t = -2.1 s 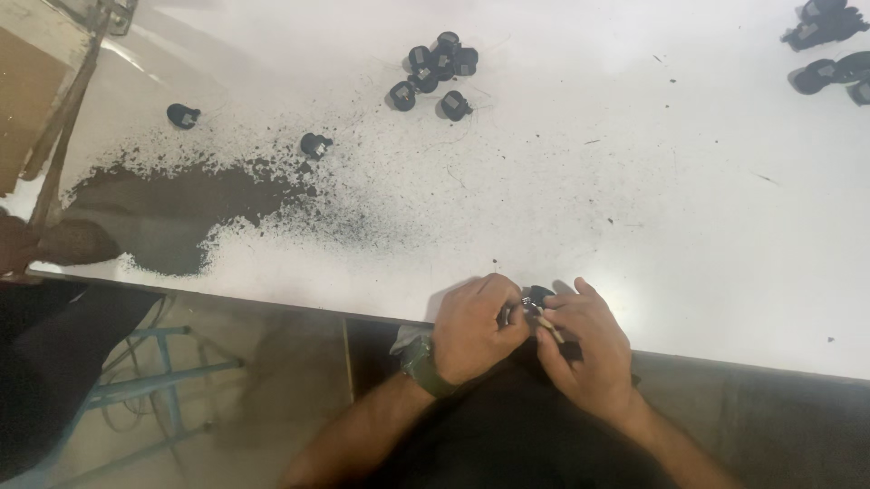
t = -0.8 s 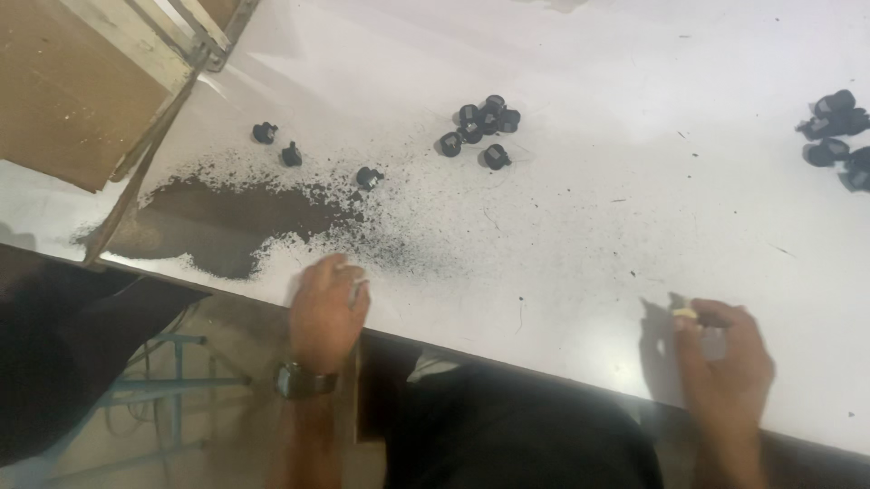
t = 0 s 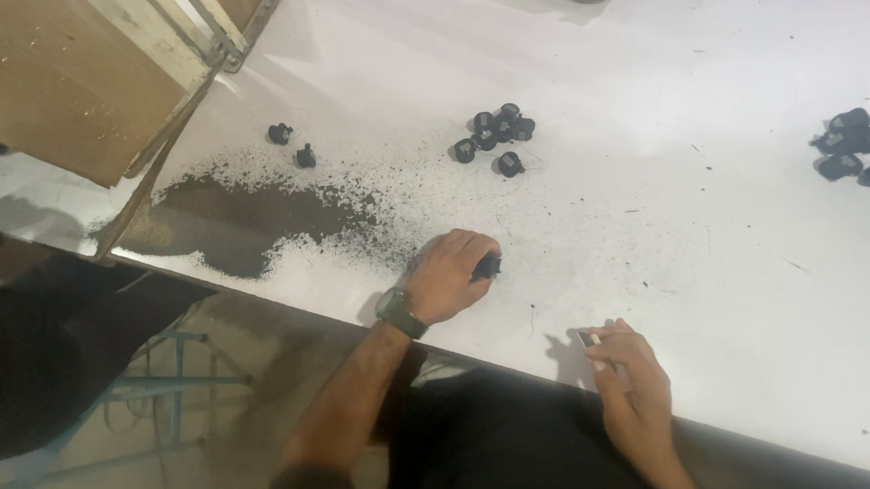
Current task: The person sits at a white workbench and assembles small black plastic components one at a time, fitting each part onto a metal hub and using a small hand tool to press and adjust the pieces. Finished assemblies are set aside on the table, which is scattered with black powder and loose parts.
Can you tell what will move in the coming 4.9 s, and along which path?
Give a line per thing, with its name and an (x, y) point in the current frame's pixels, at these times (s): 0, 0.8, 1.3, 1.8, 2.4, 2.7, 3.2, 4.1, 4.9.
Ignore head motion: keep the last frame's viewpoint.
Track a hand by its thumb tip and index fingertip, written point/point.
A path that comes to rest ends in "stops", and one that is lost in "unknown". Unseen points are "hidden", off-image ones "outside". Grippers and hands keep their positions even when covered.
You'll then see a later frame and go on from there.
small cutter knife with pale yellow handle: (593, 345) (581, 316) (582, 319) (579, 333) (597, 353) (568, 391) (569, 393) (565, 400) hidden
small black plastic bobbin: (487, 266) (570, 351) (557, 349) (566, 358) (571, 368) (561, 360) (559, 357) (550, 350) (539, 353)
small black plastic bobbin: (306, 158) (306, 158) (388, 222) (471, 287) stops
small black plastic bobbin: (279, 133) (279, 133) (394, 194) (497, 247) (490, 253) stops
left hand: (487, 278)/(490, 257) (433, 194)/(422, 165) (382, 166)/(376, 139) (468, 295)/(478, 260) (535, 376)/(539, 361) (535, 372)/(537, 358) (531, 382)/(537, 369) (533, 364)/(533, 358) (528, 365)/(533, 355)
right hand: (604, 364)/(593, 355) (555, 357)/(568, 325) (554, 365)/(570, 331) (548, 373)/(574, 345) (573, 381)/(590, 364) (559, 393)/(571, 379) (558, 387)/(567, 373) (555, 395)/(564, 383) (553, 395)/(549, 375)

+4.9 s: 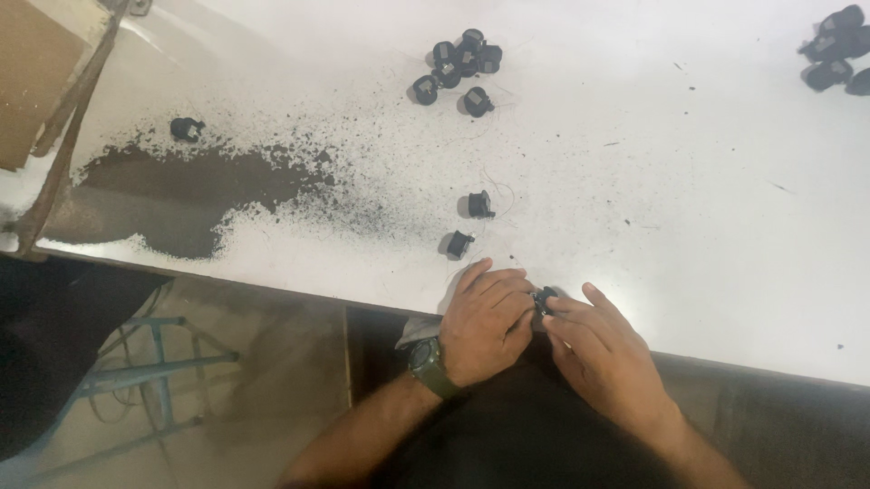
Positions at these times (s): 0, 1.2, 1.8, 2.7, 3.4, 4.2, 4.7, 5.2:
small cutter knife with pale yellow handle: hidden (557, 287) (558, 290) (555, 291) (575, 327) (569, 338) (637, 267) (569, 266)
small black plastic bobbin: (545, 300) (536, 309) (541, 312) (535, 312) (550, 310) (551, 306) (795, 106) hidden
small black plastic bobbin: (459, 244) (459, 244) (459, 244) (459, 244) (459, 244) (459, 244) (459, 244) (539, 294)
left hand: (527, 314)/(532, 303) (516, 315)/(516, 303) (532, 318)/(534, 302) (523, 304)/(522, 293) (529, 312)/(521, 311) (532, 315)/(526, 312) (456, 260)/(439, 225) (526, 306)/(532, 277)
right hand: (554, 339)/(549, 321) (539, 330)/(552, 296) (540, 332)/(551, 298) (539, 333)/(549, 302) (560, 327)/(574, 314) (554, 328)/(562, 321) (652, 284)/(653, 275) (547, 321)/(559, 279)

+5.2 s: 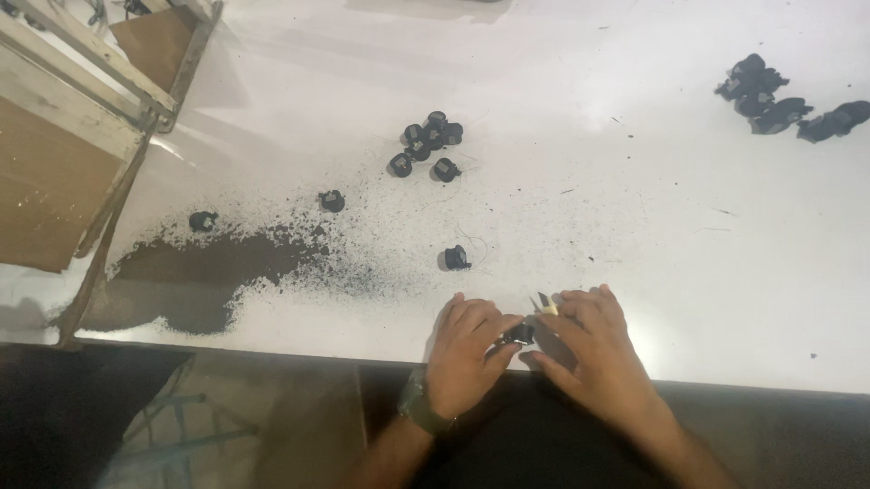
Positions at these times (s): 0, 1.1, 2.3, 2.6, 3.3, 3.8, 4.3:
small cutter knife with pale yellow handle: (548, 306) (562, 326) (550, 357) (552, 371) (547, 365) (543, 312) (545, 321)
left hand: (515, 347)/(516, 319) (521, 349)/(515, 338) (521, 344)/(515, 337) (518, 340)/(515, 336) (512, 348)/(510, 339) (513, 339)/(508, 327) (506, 348)/(505, 340)
right hand: (536, 359)/(540, 318) (558, 349)/(560, 331) (545, 359)/(546, 341) (544, 363)/(544, 352) (540, 362)/(534, 351) (533, 356)/(537, 321) (531, 361)/(542, 327)

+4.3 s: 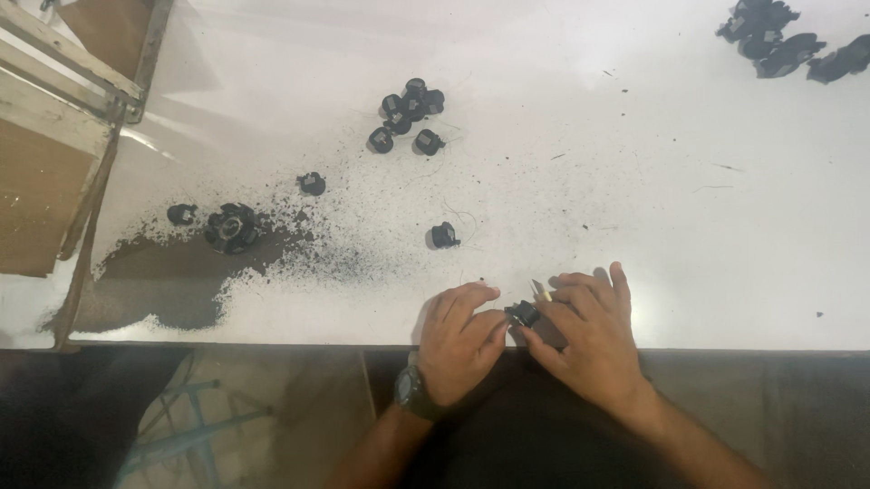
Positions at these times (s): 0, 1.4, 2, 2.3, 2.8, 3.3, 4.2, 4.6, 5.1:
small cutter knife with pale yellow handle: (541, 293) (539, 338) (551, 344) (619, 267) (543, 282) (546, 279) (568, 273) (535, 258) (556, 280)
small black plastic bobbin: (523, 314) (524, 313) (528, 315) (592, 231) (626, 192) stops
small black plastic bobbin: (444, 235) (444, 235) (444, 235) (444, 235) (498, 276) (524, 301) (509, 293) (522, 291) (537, 301)
left hand: (502, 325)/(500, 317) (510, 319)/(503, 318) (516, 326)/(509, 323) (445, 270)/(434, 234) (513, 293)/(494, 264) (508, 332)/(508, 303) (524, 326)/(510, 300) (523, 313)/(511, 277) (529, 321)/(520, 310)
right hand: (529, 335)/(538, 301) (535, 341)/(538, 321) (544, 342)/(541, 326) (615, 275)/(618, 264) (557, 319)/(541, 296) (531, 322)/(542, 291) (555, 315)/(562, 290) (545, 304)/(526, 270) (545, 320)/(553, 289)

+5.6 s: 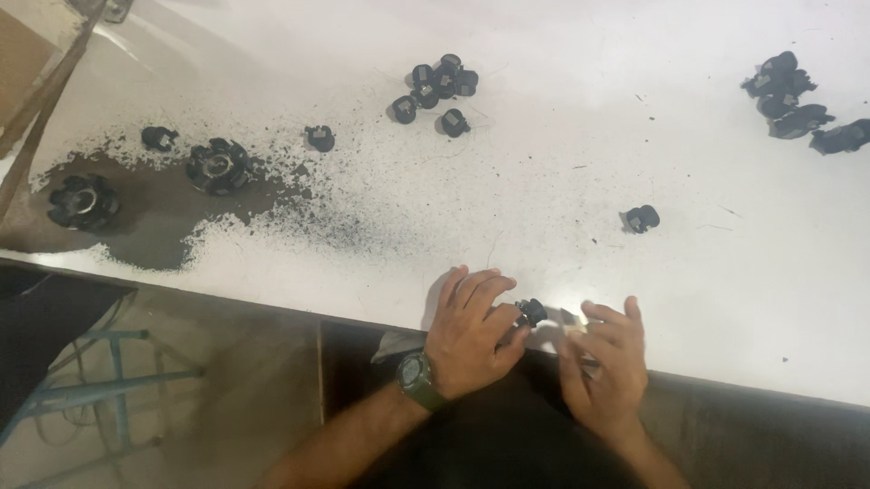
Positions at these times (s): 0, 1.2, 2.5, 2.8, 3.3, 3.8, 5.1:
small cutter knife with pale yellow handle: (574, 326) (543, 342) hidden (554, 285) (548, 298) (546, 301) (555, 350)
left hand: (521, 329)/(511, 318) (518, 321)/(511, 320) (509, 320)/(515, 288) (514, 316)/(528, 278) (503, 325)/(503, 315) (510, 319)/(510, 312) (521, 340)/(518, 333)
right hand: (558, 338)/(573, 327) (539, 343)/(546, 330) (547, 332)/(549, 320) (530, 328)/(544, 295) (526, 332)/(544, 307) (525, 341)/(538, 308) (544, 344)/(550, 332)

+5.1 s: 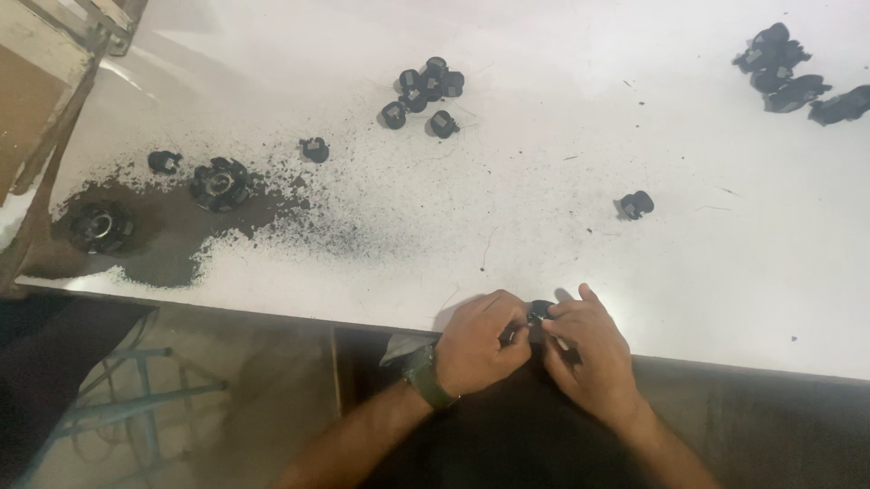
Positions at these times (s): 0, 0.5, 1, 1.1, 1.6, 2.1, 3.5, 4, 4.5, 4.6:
small cutter knife with pale yellow handle: (557, 341) (503, 348) (447, 356) (454, 386) (553, 308) (559, 287) (544, 333) (544, 337) stops
small black plastic bobbin: (636, 204) (666, 156) outside outside outside outside hidden hidden hidden hidden
small black plastic bobbin: (314, 149) (314, 149) (314, 149) (314, 149) (314, 149) (412, 208) (528, 305) stops
left hand: (522, 332)/(518, 325) (423, 333)/(415, 330) (341, 322)/(335, 313) (346, 301)/(334, 275) (358, 146)/(328, 88) (417, 222)/(414, 190) (512, 321)/(513, 310) (520, 326)/(515, 322) (515, 319)/(511, 315) (515, 318)/(511, 313)
right hand: (547, 336)/(551, 323) (659, 208)/(659, 191) (446, 357)/(453, 349) (457, 400)/(465, 392) (553, 318)/(557, 313) (559, 299)/(567, 287) (540, 337)/(549, 321) (534, 331)/(538, 316) (538, 333)/(543, 318) (538, 334)/(544, 321)

